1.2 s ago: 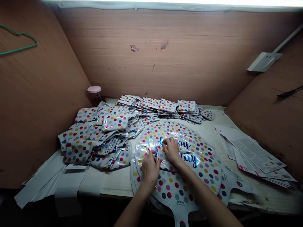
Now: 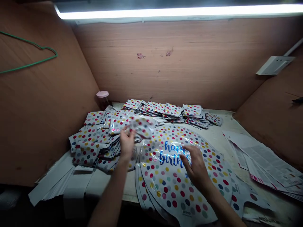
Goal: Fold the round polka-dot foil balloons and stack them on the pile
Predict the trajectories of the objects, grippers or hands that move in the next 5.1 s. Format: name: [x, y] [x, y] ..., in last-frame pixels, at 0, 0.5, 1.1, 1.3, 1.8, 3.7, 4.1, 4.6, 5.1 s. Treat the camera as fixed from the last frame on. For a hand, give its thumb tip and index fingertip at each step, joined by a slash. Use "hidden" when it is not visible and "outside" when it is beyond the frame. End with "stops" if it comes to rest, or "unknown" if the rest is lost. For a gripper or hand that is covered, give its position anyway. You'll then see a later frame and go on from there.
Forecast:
polka-dot foil balloon: [179, 163] [181, 162] [174, 150] [177, 145] [180, 144] [202, 173] [181, 184] [177, 180] [165, 152]
left hand: [135, 131]/[131, 127] [148, 139]/[146, 130] [154, 151]/[152, 142] [161, 152]/[162, 142] [157, 154]/[160, 143] [186, 156]/[195, 155] [170, 184]/[180, 176] [172, 184]/[178, 184] [160, 155]/[152, 146]
right hand: [180, 157]/[179, 149] [198, 225]/[185, 210] [185, 140]/[185, 141] [180, 134]/[180, 133] [215, 165]/[202, 154] [212, 157]/[203, 159] [188, 165]/[192, 168] [194, 192]/[179, 178] [175, 151]/[175, 152]

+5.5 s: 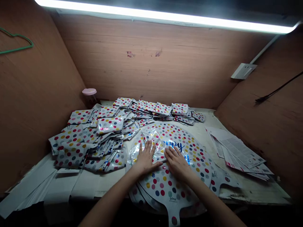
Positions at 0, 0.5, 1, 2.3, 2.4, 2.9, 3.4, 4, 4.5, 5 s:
polka-dot foil balloon: [155, 148] [164, 176] [158, 158] [73, 130] stops
polka-dot foil balloon: [174, 159] [174, 159] [174, 159] [174, 159] [174, 159] [171, 153] [171, 151] [166, 144] [169, 145] [168, 144]
folded polka-dot balloon packet: [163, 109] [163, 109] [163, 109] [163, 109] [163, 109] [163, 109] [163, 109] [163, 109] [173, 122] [164, 105]
left hand: [160, 162]/[155, 144] [151, 173]/[154, 175] [150, 159]/[147, 153] [102, 133]/[96, 127] [146, 181]/[152, 170] [160, 186]/[161, 190] [164, 186]/[161, 172] [166, 150]/[158, 136] [170, 124]/[168, 122] [170, 115]/[169, 112]
right hand: [168, 161]/[162, 152] [175, 188]/[170, 181] [154, 159]/[152, 148] [185, 209]/[174, 198] [184, 204]/[173, 193] [183, 191]/[180, 195] [180, 183]/[182, 186] [171, 134]/[172, 135] [173, 137]/[172, 138] [173, 135]/[173, 137]

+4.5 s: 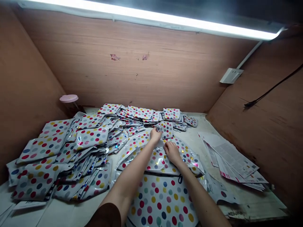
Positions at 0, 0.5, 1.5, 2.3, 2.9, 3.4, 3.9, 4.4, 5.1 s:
polka-dot foil balloon: [160, 158] [159, 158] [160, 151] [159, 136] [158, 135] [197, 136] [177, 209] [151, 201] [150, 166]
folded polka-dot balloon packet: [165, 130] [155, 112] stops
left hand: [162, 132]/[159, 129] [161, 124]/[160, 120] [130, 163]/[142, 151] [141, 132]/[141, 127] [171, 136]/[167, 133] [175, 133]/[182, 121] [161, 170]/[162, 162] [140, 198]/[145, 195] [142, 171]/[139, 163]
right hand: [165, 146]/[165, 148] [166, 144]/[165, 146] [192, 162]/[183, 160] [179, 136]/[180, 135] [176, 149]/[175, 145] [169, 155]/[171, 146] unknown

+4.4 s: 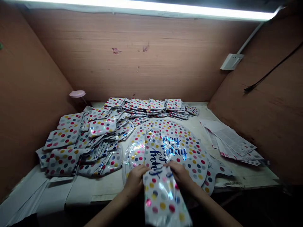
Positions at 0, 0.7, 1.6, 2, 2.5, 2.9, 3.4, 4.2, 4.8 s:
polka-dot foil balloon: [159, 170] [156, 147] [161, 169] [161, 157] [160, 153] [146, 149] [107, 135] [104, 136] [65, 122]
left hand: [149, 172]/[153, 170] [149, 153]/[146, 147] [150, 175]/[156, 174] [149, 156]/[149, 153] [152, 154]/[148, 154] [132, 150]/[133, 150] [92, 139]/[93, 139] [91, 140]/[90, 138] [79, 117]/[75, 118]
right hand: [168, 168]/[162, 168] [152, 148]/[151, 140] [171, 199]/[165, 181] [170, 148]/[172, 143] [157, 156]/[154, 144] [171, 155]/[170, 143] [160, 184]/[159, 166] [166, 182]/[167, 165] [182, 204]/[171, 193]

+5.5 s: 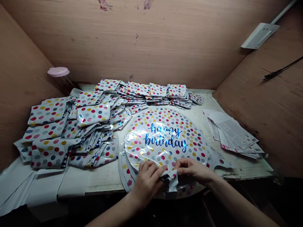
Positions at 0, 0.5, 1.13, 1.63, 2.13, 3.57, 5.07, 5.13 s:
polka-dot foil balloon: [166, 143] [160, 136] [164, 131] [164, 124] [161, 118] [174, 150] [159, 143] [160, 143]
left hand: [161, 178]/[166, 166] [163, 193]/[168, 194] [163, 149]/[158, 131] [146, 137]/[147, 125] [133, 114]/[134, 114] [166, 140]/[172, 138] [161, 153]/[160, 140] [162, 154]/[160, 140]
right hand: [176, 172]/[177, 172] [172, 125]/[174, 128] [175, 143]/[172, 129] [193, 135]/[184, 130] [191, 115]/[188, 116] [181, 148]/[185, 135] [151, 129]/[151, 120] [154, 135]/[152, 126]

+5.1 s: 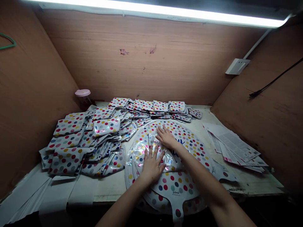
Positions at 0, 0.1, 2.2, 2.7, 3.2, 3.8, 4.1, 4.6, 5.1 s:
polka-dot foil balloon: [163, 154] [165, 155] [67, 120] [74, 121] stops
polka-dot foil balloon: [182, 164] [182, 164] [182, 164] [171, 153] [172, 153] [164, 143] [172, 155] [163, 137] [176, 139]
left hand: [166, 164]/[165, 152] [167, 165]/[165, 151] [67, 117]/[58, 115] unknown
right hand: [156, 140]/[155, 132] [159, 146]/[157, 137] unknown

